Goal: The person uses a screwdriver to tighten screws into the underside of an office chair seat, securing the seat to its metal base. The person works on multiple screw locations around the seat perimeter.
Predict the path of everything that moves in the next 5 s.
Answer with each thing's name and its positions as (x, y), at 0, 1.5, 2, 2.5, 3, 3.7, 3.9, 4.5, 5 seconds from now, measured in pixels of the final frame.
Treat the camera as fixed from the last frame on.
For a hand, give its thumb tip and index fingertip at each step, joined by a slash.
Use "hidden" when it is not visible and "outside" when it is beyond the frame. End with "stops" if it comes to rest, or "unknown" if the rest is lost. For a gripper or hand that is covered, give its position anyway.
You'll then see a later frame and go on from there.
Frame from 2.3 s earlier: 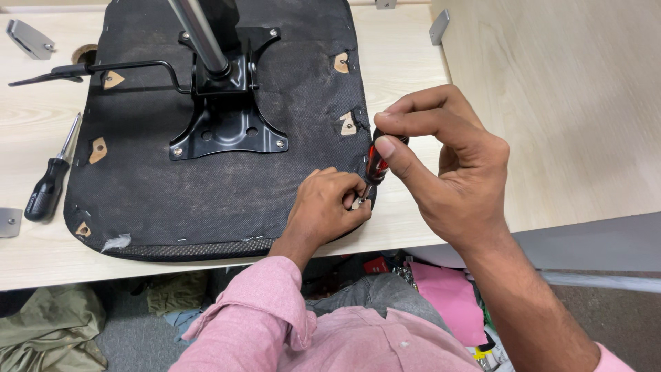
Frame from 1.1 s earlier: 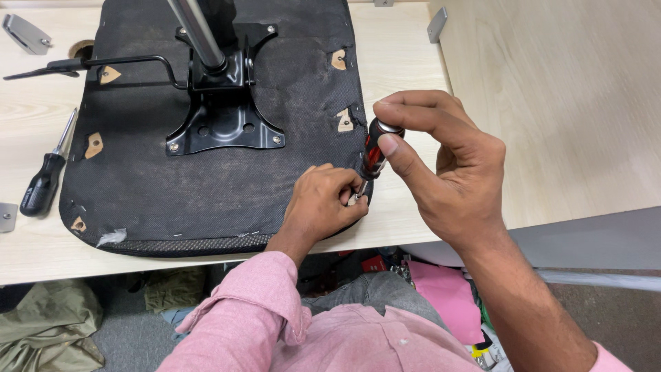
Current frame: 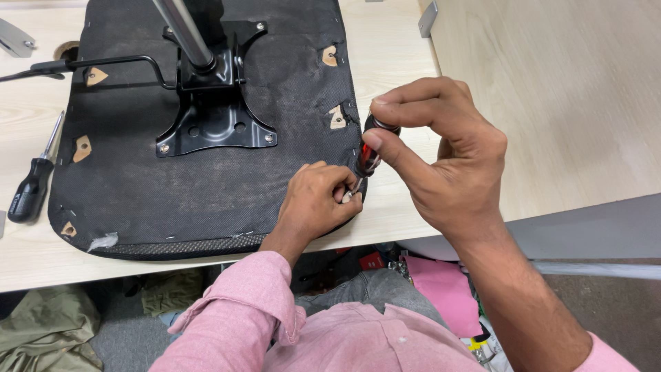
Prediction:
right hand: (365, 130)/(372, 111) (379, 135)/(382, 116) (360, 140)/(367, 120) (373, 130)/(383, 120) (380, 130)/(390, 117) (371, 136)/(370, 107) (375, 137)/(369, 110) (360, 144)/(371, 110) (372, 142)/(376, 118)

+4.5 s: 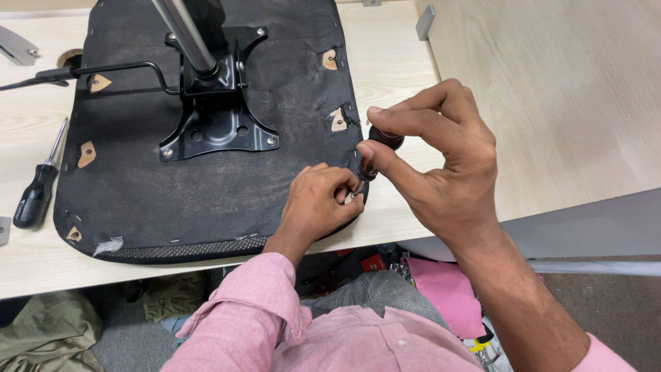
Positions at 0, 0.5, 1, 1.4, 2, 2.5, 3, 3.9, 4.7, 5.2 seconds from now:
red and black screwdriver: (372, 160) (373, 158) (375, 160) (377, 152) (383, 149) (384, 151) (383, 154) (366, 162) (366, 155) (375, 151)
right hand: (361, 144)/(371, 112) (372, 142)/(376, 119) (374, 139)/(382, 111) (378, 130)/(384, 101) (390, 120)/(399, 112) (393, 124)/(405, 118) (387, 128)/(404, 119) (360, 142)/(372, 123) (383, 147)/(378, 129) (399, 137)/(393, 118)

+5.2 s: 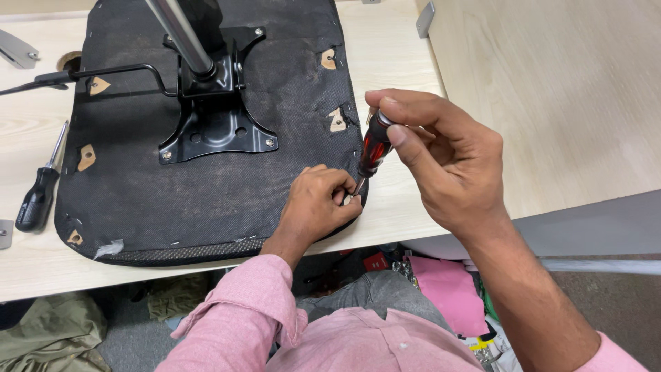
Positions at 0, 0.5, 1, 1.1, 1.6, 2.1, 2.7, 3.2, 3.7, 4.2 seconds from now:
red and black screwdriver: (373, 151) (363, 156) (382, 153) (374, 154) (374, 150) (388, 141) (379, 150) (388, 160) (375, 172) (372, 168)
right hand: (396, 137)/(390, 117) (379, 148)/(373, 124) (387, 138)/(394, 116) (390, 152)/(387, 118) (364, 137)/(381, 106) (412, 87)/(397, 107) (374, 68)/(409, 121) (400, 77)/(415, 137) (366, 95)/(391, 157) (355, 144)/(402, 140)

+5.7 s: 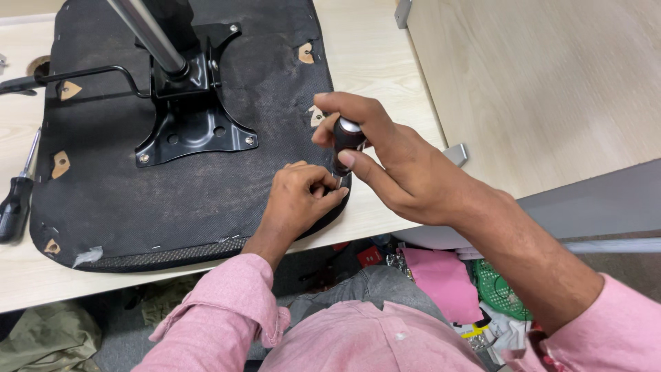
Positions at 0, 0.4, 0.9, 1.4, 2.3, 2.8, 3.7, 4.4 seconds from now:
red and black screwdriver: (345, 151) (349, 141) (342, 143) (340, 147) (344, 148) (340, 138) (335, 147) (341, 139)
right hand: (345, 159)/(322, 101) (342, 152)/(336, 95) (347, 149)/(319, 88) (337, 155)/(319, 107) (326, 153)/(332, 112) (339, 128)/(329, 88) (326, 147)/(314, 102) (328, 138)/(328, 102)

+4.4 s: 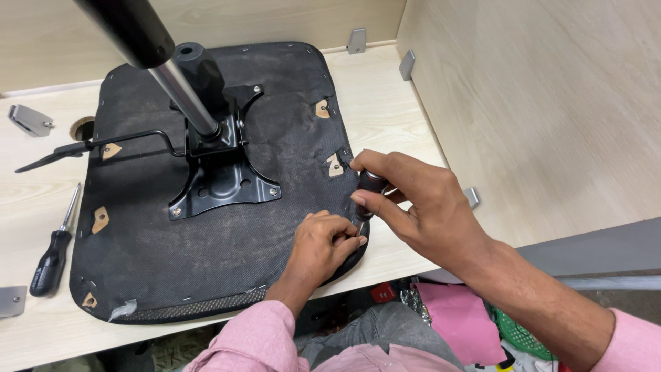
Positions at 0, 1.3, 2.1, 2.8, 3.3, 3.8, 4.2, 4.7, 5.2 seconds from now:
red and black screwdriver: (368, 197) (365, 199) (360, 202) (362, 205) (367, 204) (373, 204) (387, 212) (382, 215) (387, 208)
right hand: (355, 197)/(355, 165) (373, 198)/(351, 157) (353, 208)/(346, 171) (365, 206)/(351, 161) (360, 210)/(361, 164) (357, 200)/(367, 158) (363, 214)/(392, 165) (369, 231)/(389, 176) (378, 216)/(392, 164)

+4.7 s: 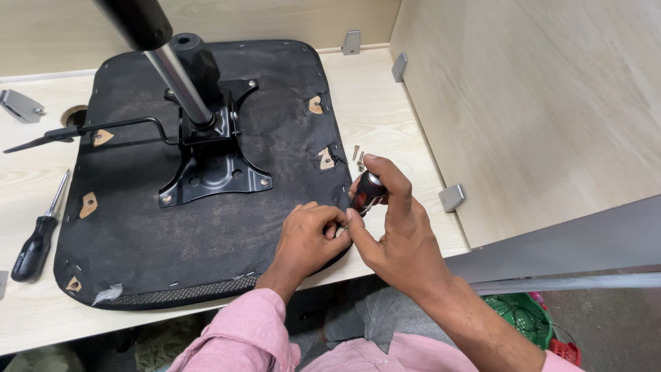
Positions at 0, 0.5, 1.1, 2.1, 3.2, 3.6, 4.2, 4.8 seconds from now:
red and black screwdriver: (365, 197) (369, 189) (377, 191) (444, 155) (417, 151) (406, 151) (390, 148) (389, 151)
small metal screw: hidden hidden hidden hidden (323, 149) (326, 154) (331, 160) (321, 157)
left hand: (348, 233)/(341, 229) (346, 230)/(344, 224) (338, 208)/(334, 200) (367, 165)/(371, 168) (321, 149)/(321, 135) (332, 155)/(337, 147) (335, 163)/(334, 154) (334, 160)/(333, 145)
right hand: (353, 214)/(371, 158) (361, 199)/(374, 145) (371, 202)/(382, 172) (461, 166)/(470, 169) (437, 162)/(448, 163) (426, 162)/(439, 160) (411, 157)/(423, 154) (409, 158)/(421, 155)

